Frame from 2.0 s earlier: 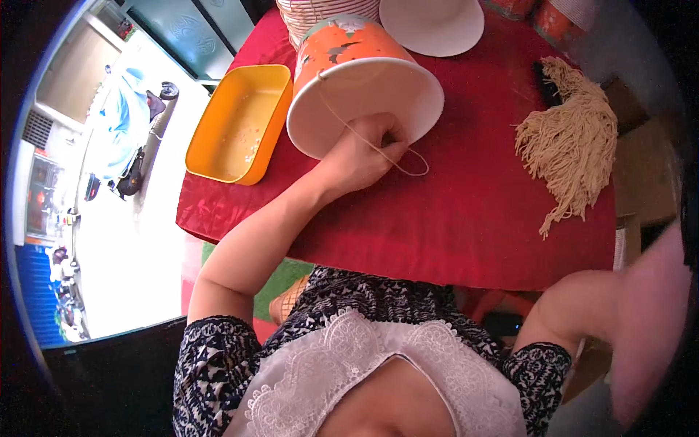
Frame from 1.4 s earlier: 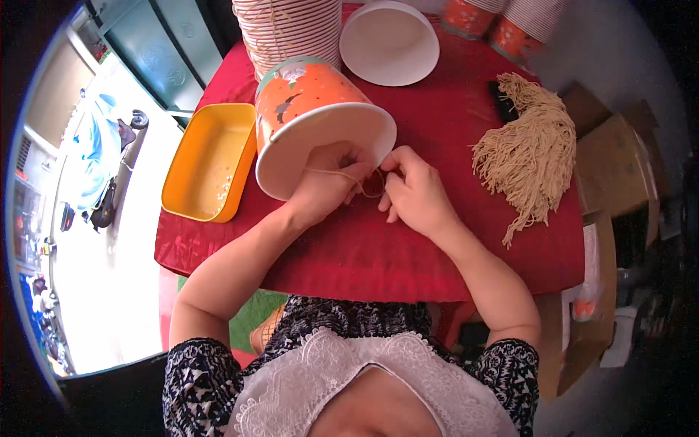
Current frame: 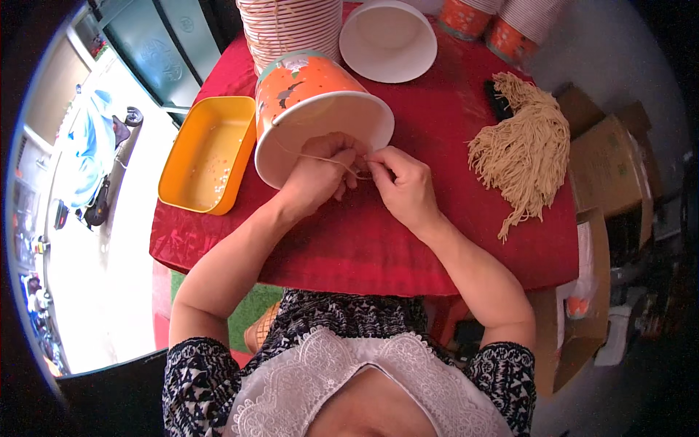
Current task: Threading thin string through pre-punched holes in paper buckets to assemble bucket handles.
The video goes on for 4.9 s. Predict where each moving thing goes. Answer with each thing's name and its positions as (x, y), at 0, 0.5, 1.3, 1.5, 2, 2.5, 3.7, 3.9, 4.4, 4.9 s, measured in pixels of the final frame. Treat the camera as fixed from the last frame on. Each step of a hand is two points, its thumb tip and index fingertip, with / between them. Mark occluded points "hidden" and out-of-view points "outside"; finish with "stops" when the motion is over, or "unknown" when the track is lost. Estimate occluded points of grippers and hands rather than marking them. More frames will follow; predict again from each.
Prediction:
orange printed paper bucket: (319, 111) (318, 113) (319, 111) (320, 112) (322, 111) (322, 110) (322, 107) (343, 101) (375, 71) (379, 62)
tan string handle: (328, 161) (323, 164) (322, 163) (322, 161) (327, 164) (324, 167) (372, 180) (378, 180) (368, 212) (365, 190)
left hand: (356, 150)/(364, 157) (357, 168)/(355, 159) (355, 167)/(353, 165) (355, 164)/(351, 165) (354, 168)/(352, 162) (356, 174)/(355, 168) (352, 166)/(347, 160) (344, 212)/(342, 207) (353, 84)/(323, 57) (390, 95)/(304, 35)
right hand: (373, 164)/(374, 159) (374, 163)/(376, 160) (371, 168)/(373, 163) (370, 171)/(371, 168) (371, 168)/(369, 164) (372, 165)/(369, 164) (386, 136)/(393, 141) (405, 127)/(408, 144) (447, 122)/(440, 107) (386, 183)/(372, 158)

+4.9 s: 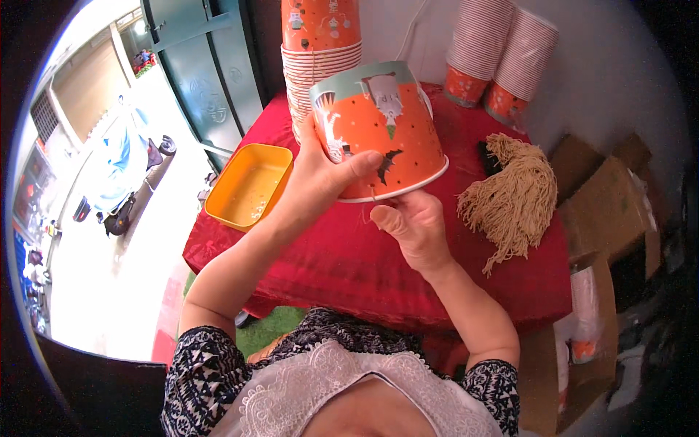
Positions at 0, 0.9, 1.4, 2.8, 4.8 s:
orange printed paper bucket: (378, 131) (212, 36) (221, 14) (327, 5) (328, 17)
tan string handle: (366, 215) (233, 91) (236, 56) (317, 62) hidden
left hand: (380, 152)/(333, 109) (209, 58)/(167, 46) (213, 26)/(192, 20) (321, 14)/outside (333, 26)/(312, 0)
right hand: (377, 205)/(371, 194) (422, 186)/(418, 189) (425, 190)/(420, 199) (420, 207)/(421, 214) (414, 207)/(420, 217)

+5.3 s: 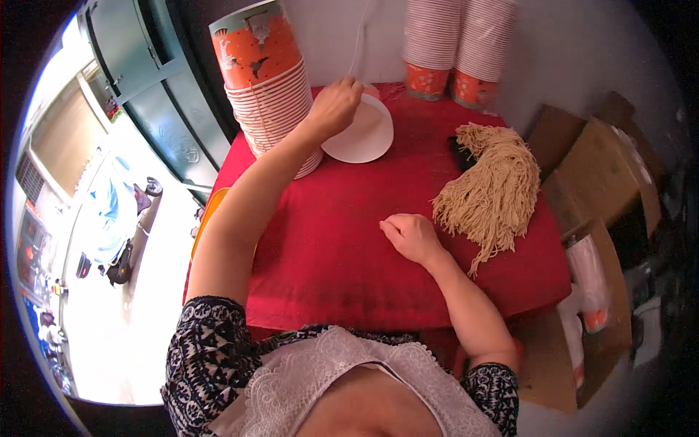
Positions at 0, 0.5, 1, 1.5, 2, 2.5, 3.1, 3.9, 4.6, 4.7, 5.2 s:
orange printed paper bucket: (359, 127) (362, 129) (370, 138) (354, 152) (331, 185) (323, 194) stops
large bundle of tan strings: (491, 186) (491, 186) (491, 186) (491, 186) (491, 186) (491, 186) (491, 186) (491, 191) (494, 191) (496, 192) (489, 205)
left hand: (354, 99)/(358, 91) (355, 104)/(363, 93) (363, 117)/(372, 112) (337, 112)/(345, 109) (313, 144)/(322, 145) (302, 157)/(308, 156) (398, 284)/(399, 274) (397, 282)/(393, 282) (406, 277)/(400, 275) (414, 267)/(411, 263) (450, 222)/(456, 206)
right hand: (383, 223)/(393, 230) (383, 226)/(392, 231) (385, 227)/(391, 230) (384, 228)/(388, 229) (385, 226)/(390, 229) (384, 225)/(391, 230) (449, 217)/(449, 215) (513, 154)/(506, 145) (527, 159)/(529, 157) (525, 163)/(527, 161) (511, 205)/(509, 195)

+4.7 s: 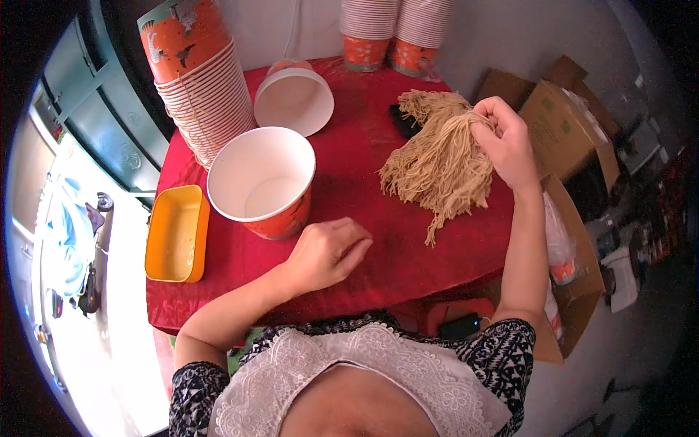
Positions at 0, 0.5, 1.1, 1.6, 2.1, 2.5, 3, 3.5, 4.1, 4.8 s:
large bundle of tan strings: (443, 156) (438, 171) (438, 174) (435, 175) (436, 171) (441, 168) (444, 162) (442, 157) stops
small bunch of tan strings: hidden hidden hidden (413, 187) (415, 195) (401, 196) (335, 261) (307, 284) (318, 302) (420, 221)
left hand: (366, 244)/(362, 241) (397, 193)/(401, 175) (410, 209)/(403, 198) (396, 196)/(394, 195) (393, 210)/(397, 222) (357, 214)/(369, 228) (228, 305)/(242, 311) (299, 286)/(305, 286) (369, 268)/(368, 275) (369, 222)/(370, 229)
right hand: (473, 124)/(475, 123) (462, 169)/(459, 157) (450, 189)/(446, 178) (443, 191)/(432, 176) (454, 181)/(441, 172) (470, 177)/(456, 168) (500, 147)/(490, 138) (495, 118)/(479, 113) (487, 105)/(481, 89) (466, 215)/(460, 217)

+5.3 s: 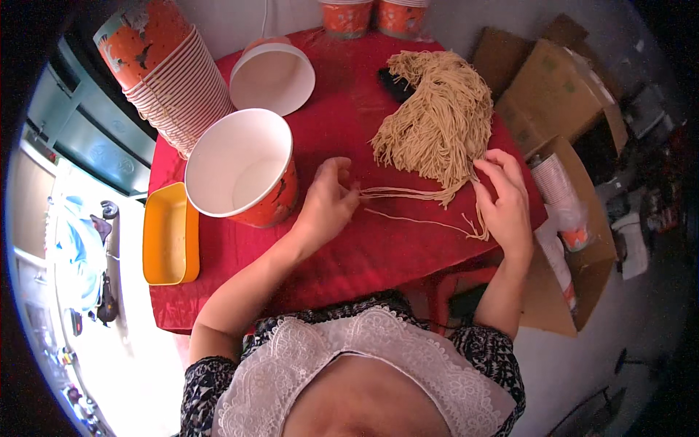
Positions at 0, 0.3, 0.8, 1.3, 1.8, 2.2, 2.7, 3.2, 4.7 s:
small bunch of tan strings: (410, 194) (396, 192) (403, 192) (403, 192) (403, 192) (399, 192) (368, 194) (359, 194) (424, 196)
single tan string: (421, 221) (394, 216) (382, 221) (377, 228) (373, 234) (371, 229) (360, 239) (349, 242) (309, 225)
left hand: (351, 189)/(350, 169) (344, 199)/(345, 186) (360, 221)/(366, 200) (366, 230)/(370, 202) (324, 237)/(324, 235) (291, 248)/(290, 246) (298, 250)/(296, 246) (302, 250)/(301, 247) (285, 232)/(285, 228)
right hand: (482, 181)/(483, 166) (413, 218)/(418, 212) (394, 219)/(398, 217) (386, 224)/(390, 221) (407, 226)/(412, 221) (480, 161)/(485, 164) (378, 191)/(382, 180) (371, 192)/(376, 189) (317, 221)/(319, 222)

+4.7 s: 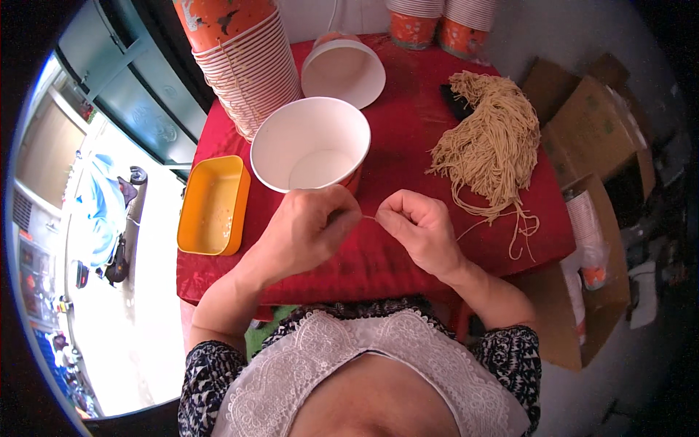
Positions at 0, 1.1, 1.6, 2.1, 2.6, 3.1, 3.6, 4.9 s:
orange printed paper bucket: (310, 149) (311, 150) (313, 151) (313, 153) (313, 156) (318, 136) (317, 146) (315, 154)
single tan string: (374, 217) (372, 165) (369, 165) (366, 167) (367, 170) (363, 164) (359, 176) (362, 185)
left hand: (350, 219)/(350, 216) (330, 157)/(331, 154) (338, 165)/(342, 157) (346, 167)/(347, 165) (349, 168)/(351, 173) (350, 168)/(344, 163) (350, 175)/(342, 173) (356, 178)/(351, 181)
right hand: (381, 214)/(381, 217) (380, 165)/(384, 171) (376, 164)/(378, 171) (367, 163)/(366, 170) (369, 161)/(380, 180) (368, 162)/(371, 178) (362, 173)/(365, 186) (367, 186)/(374, 189)

